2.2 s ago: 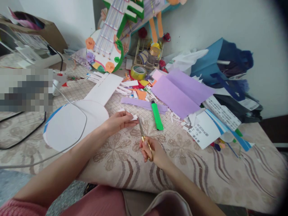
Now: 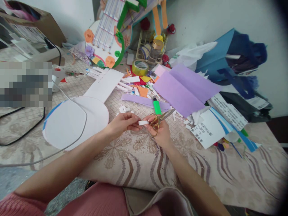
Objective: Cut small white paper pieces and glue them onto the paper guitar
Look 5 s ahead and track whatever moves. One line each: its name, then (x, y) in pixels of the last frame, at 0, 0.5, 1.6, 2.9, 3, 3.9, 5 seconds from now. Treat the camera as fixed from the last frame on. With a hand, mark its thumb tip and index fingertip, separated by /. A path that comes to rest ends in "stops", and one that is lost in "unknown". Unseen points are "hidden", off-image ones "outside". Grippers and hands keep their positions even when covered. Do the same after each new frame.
gold-handled scissors: (160, 119) (159, 120) (157, 123) (159, 117) (159, 117) (146, 131) (150, 126)
small white paper strip: (143, 123) (143, 122) (142, 124) (143, 123) (144, 123) (136, 114) (137, 114)
left hand: (142, 118)/(139, 121) (141, 119)/(139, 121) (142, 120)/(139, 122) (143, 127)/(139, 121) (143, 126)/(140, 118) (137, 115)/(133, 109) (137, 115)/(133, 110)
right hand: (145, 124)/(149, 122) (145, 124)/(149, 122) (144, 126)/(147, 124) (145, 123)/(150, 121) (146, 123)/(150, 121) (140, 133)/(142, 138) (143, 129)/(146, 136)

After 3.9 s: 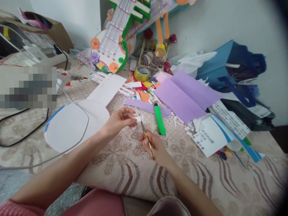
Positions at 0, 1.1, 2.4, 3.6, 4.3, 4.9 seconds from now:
gold-handled scissors: (146, 136) (150, 132) (179, 107) (173, 117) stops
small white paper strip: (138, 119) (138, 119) (129, 110) hidden hidden hidden
left hand: (138, 120)/(134, 114) (139, 120)/(135, 115) (130, 112)/(127, 110) (119, 118)/(124, 113) (116, 120)/(123, 125) (115, 114)/(125, 115)
right hand: (141, 138)/(143, 144) (144, 134)/(146, 141) (177, 113)/(179, 112) (179, 125)/(177, 125) stops

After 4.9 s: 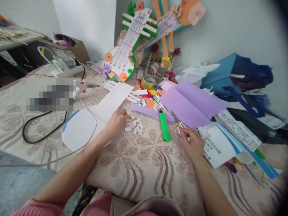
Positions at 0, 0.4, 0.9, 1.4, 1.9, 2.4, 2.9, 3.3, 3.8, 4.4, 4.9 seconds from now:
left hand: (123, 119)/(132, 120) (126, 121)/(135, 122) (128, 126)/(137, 131) (135, 128)/(143, 131) (133, 123)/(140, 123) (135, 124)/(138, 121) (134, 124)/(138, 120) (133, 124)/(138, 120) (134, 125)/(138, 121) stops
right hand: (183, 133)/(180, 132) (183, 132)/(180, 132) (182, 132)/(180, 132) (183, 132)/(180, 132) (181, 132)/(179, 131) (167, 128)/(169, 118) (169, 111)/(167, 110) (155, 105)/(153, 104) (156, 103)/(155, 103) (160, 102)/(155, 97) (161, 111)/(158, 103)

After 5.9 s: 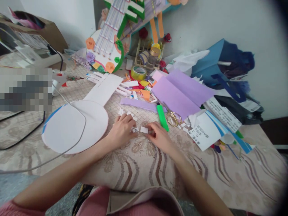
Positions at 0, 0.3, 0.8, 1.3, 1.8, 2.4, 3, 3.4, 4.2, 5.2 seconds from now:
green utility knife: (162, 117) (162, 117) (162, 117) (162, 117) (162, 117) (167, 116) (172, 119) (165, 120) (155, 129) (152, 130)
left hand: (135, 132)/(135, 128) (131, 120)/(131, 120) (138, 124)/(139, 123) (143, 132)/(144, 130) (142, 135)/(143, 127) (144, 133)/(146, 128) (142, 133)/(143, 131) (141, 133)/(143, 128) (139, 132)/(142, 127) (141, 134)/(141, 133)
right hand: (147, 134)/(145, 129) (148, 133)/(145, 131) (147, 134)/(146, 130) (149, 135)/(147, 132) (172, 120)/(172, 118) (171, 124)/(167, 113) (184, 118)/(162, 115) (169, 143)/(168, 120) (148, 136)/(148, 130) (146, 136)/(144, 131)

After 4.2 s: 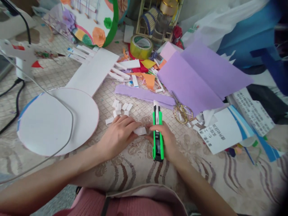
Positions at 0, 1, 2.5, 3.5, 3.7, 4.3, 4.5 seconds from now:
left hand: (137, 131)/(141, 126) (140, 134)/(139, 133) stops
right hand: (148, 136)/(149, 130) (146, 137)/(143, 131) stops

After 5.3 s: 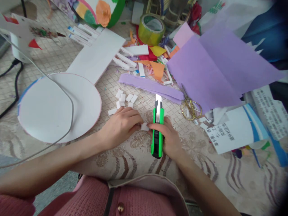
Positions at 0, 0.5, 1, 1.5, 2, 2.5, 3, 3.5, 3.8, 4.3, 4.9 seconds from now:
green utility knife: (158, 128) (158, 129) (157, 128) (162, 128) (157, 128) (157, 129) (157, 128) (157, 128) (157, 128) (160, 128) (155, 140)
small white paper rectangle: (144, 127) (144, 127) (144, 128) (146, 128) (144, 127) (144, 128) (145, 128) (144, 127) (146, 129) (147, 128) (142, 139)
left hand: (140, 124)/(141, 126) (140, 124)/(142, 126) (143, 128)/(143, 129) (142, 128)/(142, 129) (139, 124)/(142, 124) (135, 121)/(138, 122) (146, 129)/(143, 128) (138, 124)/(143, 122) (143, 130)/(143, 130) (143, 131)/(143, 132) (138, 141)/(138, 143)
right hand: (152, 131)/(147, 127) (152, 131)/(147, 127) (151, 131)/(146, 128) (151, 131)/(152, 124) (149, 131)/(146, 127) (148, 131)/(147, 127) (148, 131)/(147, 127) (149, 131)/(147, 127) (149, 131)/(147, 127) (150, 132)/(150, 126) (146, 142)/(143, 137)

